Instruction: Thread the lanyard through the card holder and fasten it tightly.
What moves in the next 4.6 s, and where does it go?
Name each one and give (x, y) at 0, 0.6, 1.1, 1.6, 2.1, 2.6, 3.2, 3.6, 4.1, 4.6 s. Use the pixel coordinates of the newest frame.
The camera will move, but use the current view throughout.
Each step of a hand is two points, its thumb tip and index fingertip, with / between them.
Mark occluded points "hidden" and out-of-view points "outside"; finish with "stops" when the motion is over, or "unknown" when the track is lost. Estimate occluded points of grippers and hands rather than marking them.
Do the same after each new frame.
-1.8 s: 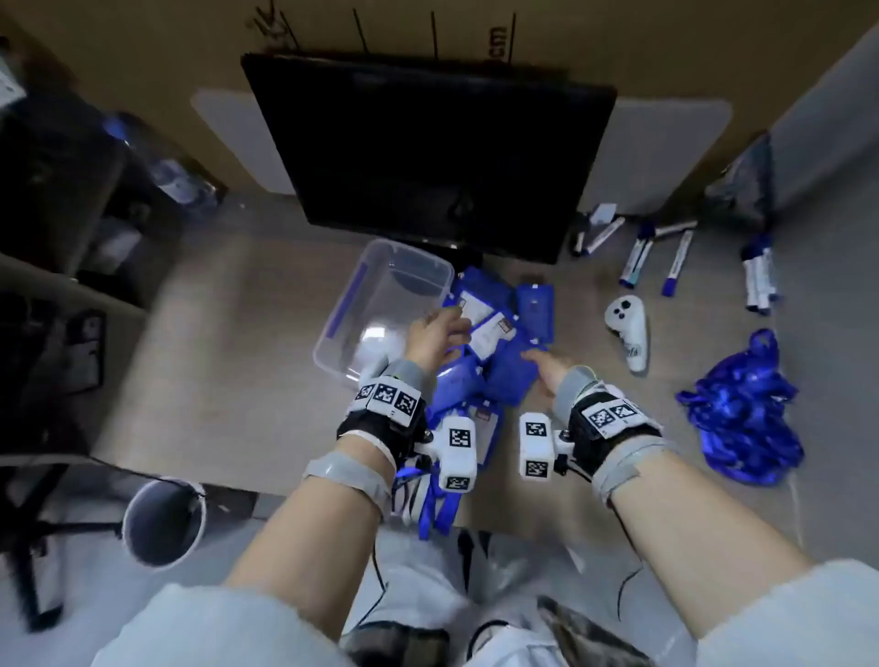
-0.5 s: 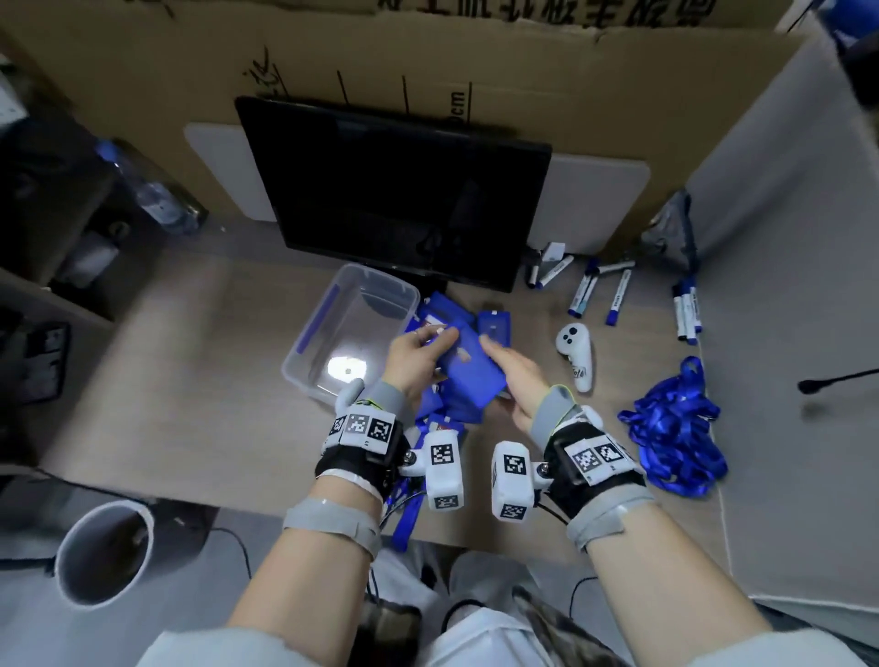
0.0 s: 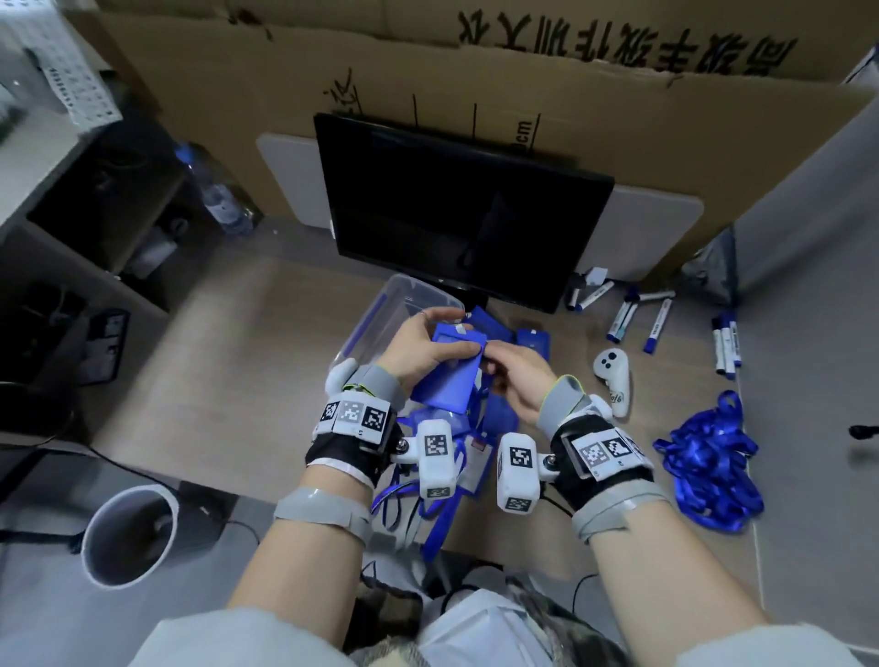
blue card holder: (450, 371) (393, 327) (384, 319) (389, 309) (360, 292) (364, 319) (457, 347) (587, 392) (651, 409) (646, 397)
blue lanyard with white clip: (437, 520) (408, 370) (412, 363) (421, 358) (442, 292) (427, 307) (419, 336) (414, 354) stops
blue lanyard with metal clasp: hidden hidden hidden hidden hidden hidden hidden hidden (706, 442) (694, 411)
left hand: (475, 349)/(463, 320) (425, 309)/(406, 317) (414, 308)/(395, 314) (424, 295)/(404, 299) (368, 259)/(360, 270) (386, 301)/(369, 311) (466, 326)/(460, 335) (590, 372)/(582, 384) (648, 388)/(644, 401) (646, 375)/(640, 387)
right hand: (481, 350)/(470, 352) (428, 298)/(429, 296) (422, 284)/(429, 299) (424, 275)/(429, 291) (482, 320)/(486, 329) (420, 290)/(428, 290) (500, 358)/(499, 354) (640, 425)/(645, 426) (679, 456)/(691, 463) (703, 424)/(702, 415)

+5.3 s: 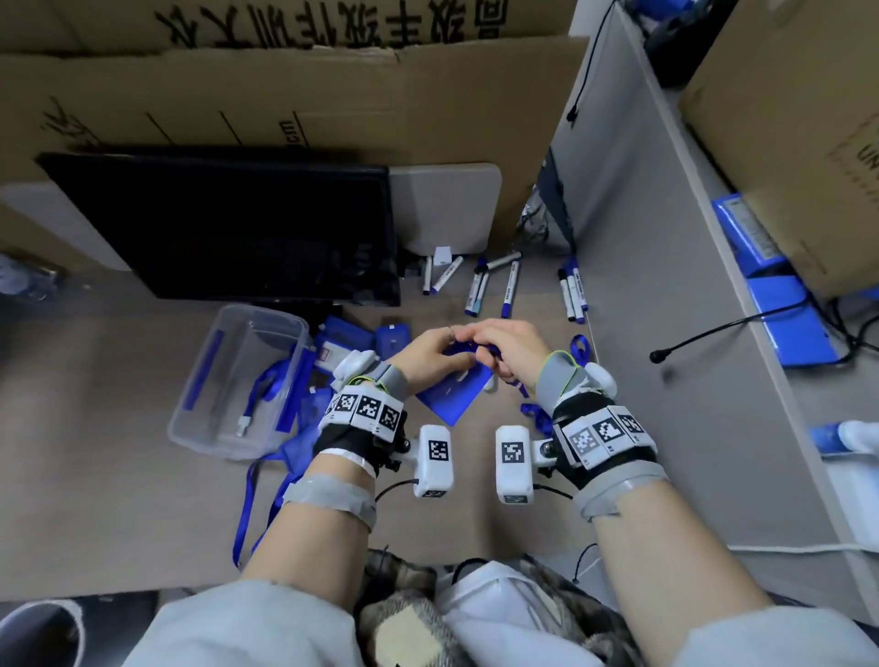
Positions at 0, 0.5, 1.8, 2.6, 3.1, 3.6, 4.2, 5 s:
blue card holder: (456, 386) (384, 356) (385, 381) (378, 381) (372, 378) (376, 365) stops
blue lanyard with metal clasp: (501, 360) (437, 313) (430, 325) (417, 398) (415, 396) (430, 385) stops
left hand: (474, 358)/(478, 357) (353, 325)/(351, 324) (393, 358)/(395, 334) (387, 345)/(389, 364) (378, 334)/(383, 359) (378, 351)/(361, 331) (363, 348)/(369, 326) (364, 348)/(380, 341)
right hand: (481, 337)/(463, 339) (511, 321)/(492, 343) (451, 296)/(418, 324) (388, 351)/(383, 330) (387, 350)/(382, 341) (403, 340)/(403, 340) (398, 343)/(402, 345) (394, 351)/(398, 352)

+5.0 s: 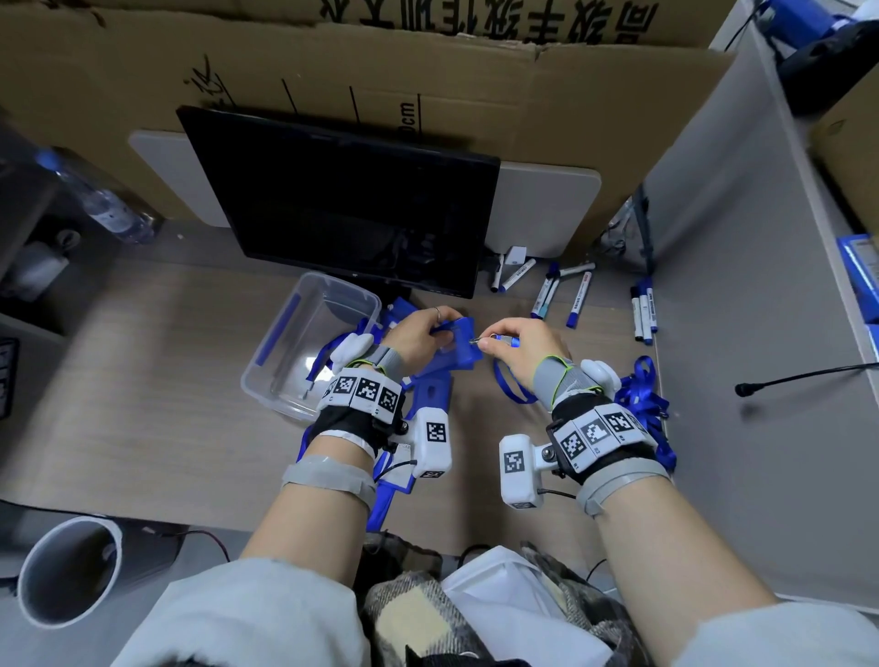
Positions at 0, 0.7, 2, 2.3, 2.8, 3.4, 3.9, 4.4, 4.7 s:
blue card holder: (456, 345) (447, 340) (424, 369) (403, 340) (351, 367) (248, 432) (142, 402) (75, 340) (70, 332)
blue lanyard with metal clasp: (511, 382) (513, 392) (493, 386) (446, 358) (413, 432) (314, 450) (208, 421) (144, 359) (125, 349)
left hand: (447, 332)/(464, 329) (436, 330)/(424, 312) (437, 362)/(427, 371) (402, 317)/(404, 319) (342, 342)/(337, 340) (244, 400)/(233, 397) (139, 374)/(129, 371) (67, 316)/(58, 315) (54, 314)/(42, 311)
right hand: (479, 340)/(481, 341) (485, 347)/(484, 352) (463, 336)/(461, 339) (432, 344)/(424, 342) (393, 409)/(383, 403) (246, 379)/(239, 378) (159, 347)/(147, 358) (144, 380)/(145, 374) (129, 359)/(118, 362)

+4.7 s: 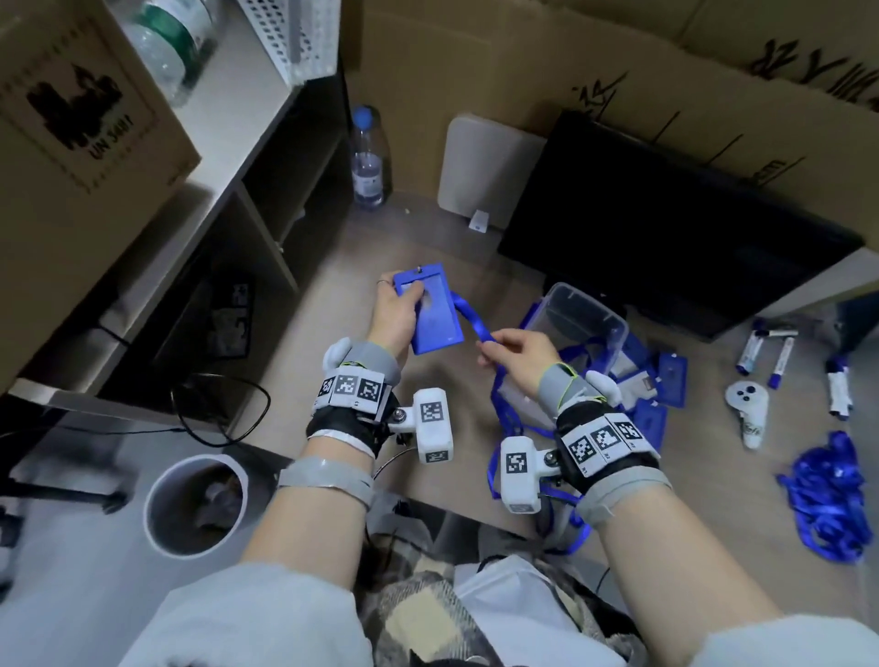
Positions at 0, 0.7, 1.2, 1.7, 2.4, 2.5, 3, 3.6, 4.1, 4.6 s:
blue card holder: (431, 308) (398, 323) (420, 307) (412, 286) (377, 315) (385, 311) (412, 300) (401, 272) stops
blue lanyard with metal clasp: (485, 337) (449, 370) (443, 360) (408, 350) (358, 416) (345, 428) (357, 385) (362, 359) (361, 370) (359, 367)
left hand: (419, 288)/(413, 283) (401, 299)/(389, 287) (424, 293)/(420, 288) (407, 278)/(404, 291) (350, 354)/(353, 374) (351, 361)/(357, 380) (373, 342)/(379, 347) (367, 336)/(364, 317) (371, 346)/(372, 343) (371, 343)/(370, 346)
right hand: (483, 347)/(479, 349) (425, 291)/(419, 284) (436, 272)/(431, 273) (415, 280)/(417, 272) (383, 318)/(382, 312) (390, 314)/(391, 309) (417, 306)/(420, 302) (408, 268)/(412, 271) (393, 300)/(396, 291) (400, 291)/(406, 273)

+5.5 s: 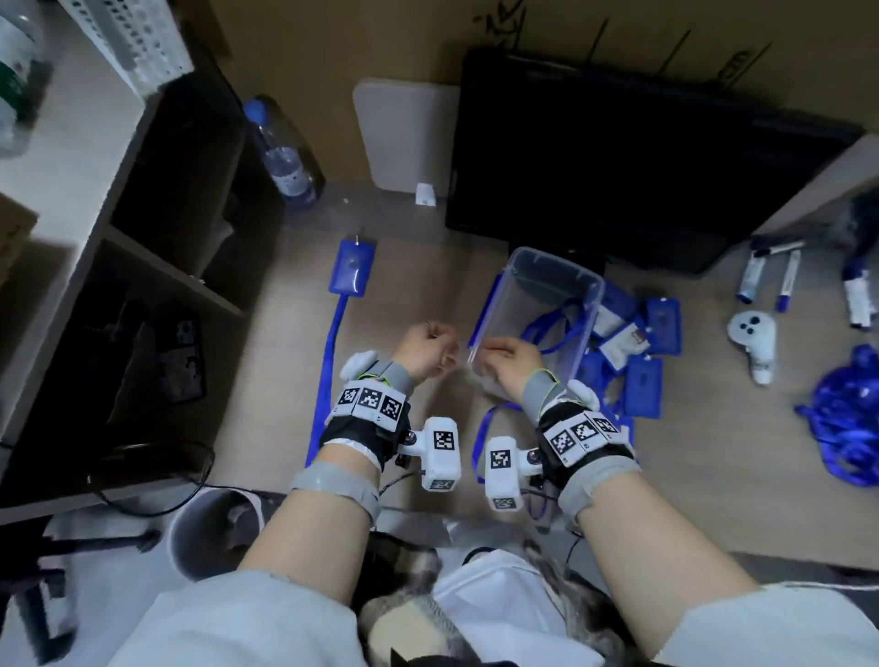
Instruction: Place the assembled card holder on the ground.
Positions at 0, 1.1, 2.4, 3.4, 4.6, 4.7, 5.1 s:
blue card holder: hidden (648, 366) (598, 332) (529, 289) (728, 362) (748, 369) (760, 383)
blue lanyard with white clip: hidden hidden (598, 309) (572, 248) (482, 327) stops
left hand: (450, 337)/(454, 337) (582, 341)/(593, 343) (639, 318)/(632, 297) (542, 269)/(532, 270) (821, 342)/(808, 357) (842, 353)/(833, 371) (852, 359)/(842, 378)
right hand: (488, 361)/(481, 349) (639, 379)/(634, 376) (663, 276)/(655, 275) (690, 245)/(681, 239) (824, 358)/(803, 361) (840, 379)/(828, 373) (858, 394)/(856, 383)

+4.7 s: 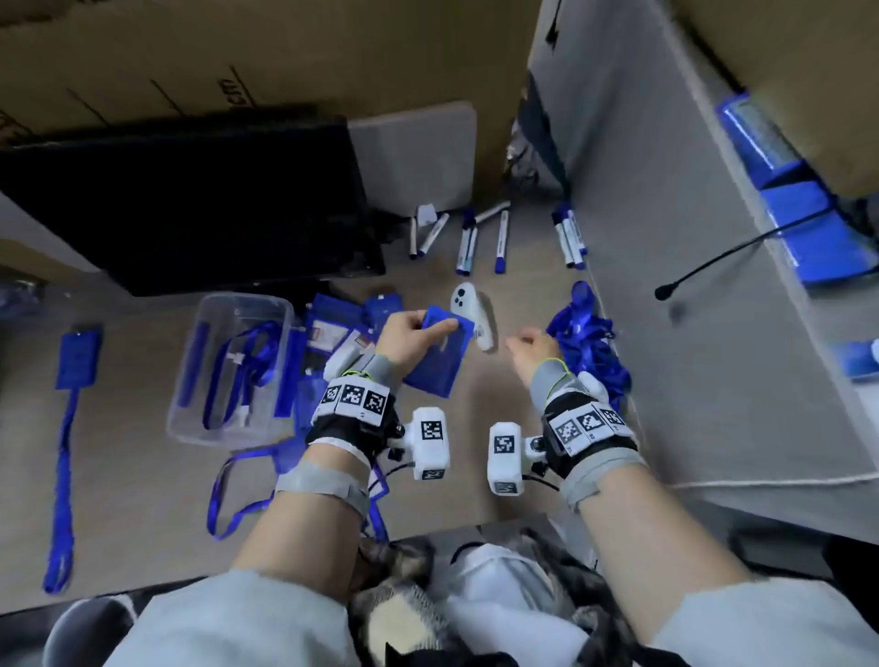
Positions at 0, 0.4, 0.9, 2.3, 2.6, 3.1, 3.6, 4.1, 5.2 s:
blue card holder: (439, 352) (476, 357) (455, 348) (300, 365) (241, 359) (223, 364) (300, 355) (358, 356) (292, 346)
blue lanyard with metal clasp: hidden (576, 329) (532, 305) (330, 315) (262, 315) (279, 411) (334, 382) (368, 368) (279, 423)
left hand: (455, 323)/(442, 345) (502, 319)/(492, 341) (478, 304)/(468, 330) (251, 344)/(248, 337) (156, 351)/(158, 340) (125, 352)/(124, 342) (276, 346)/(267, 335) (352, 353)/(340, 323) (233, 351)/(249, 325)
right hand: (505, 340)/(513, 333) (565, 341)/(577, 328) (535, 321)/(531, 311) (412, 286)/(399, 332) (355, 286)/(362, 332) (338, 364)/(322, 370) (343, 325)/(337, 307) (376, 315)/(368, 307) (241, 350)/(262, 376)

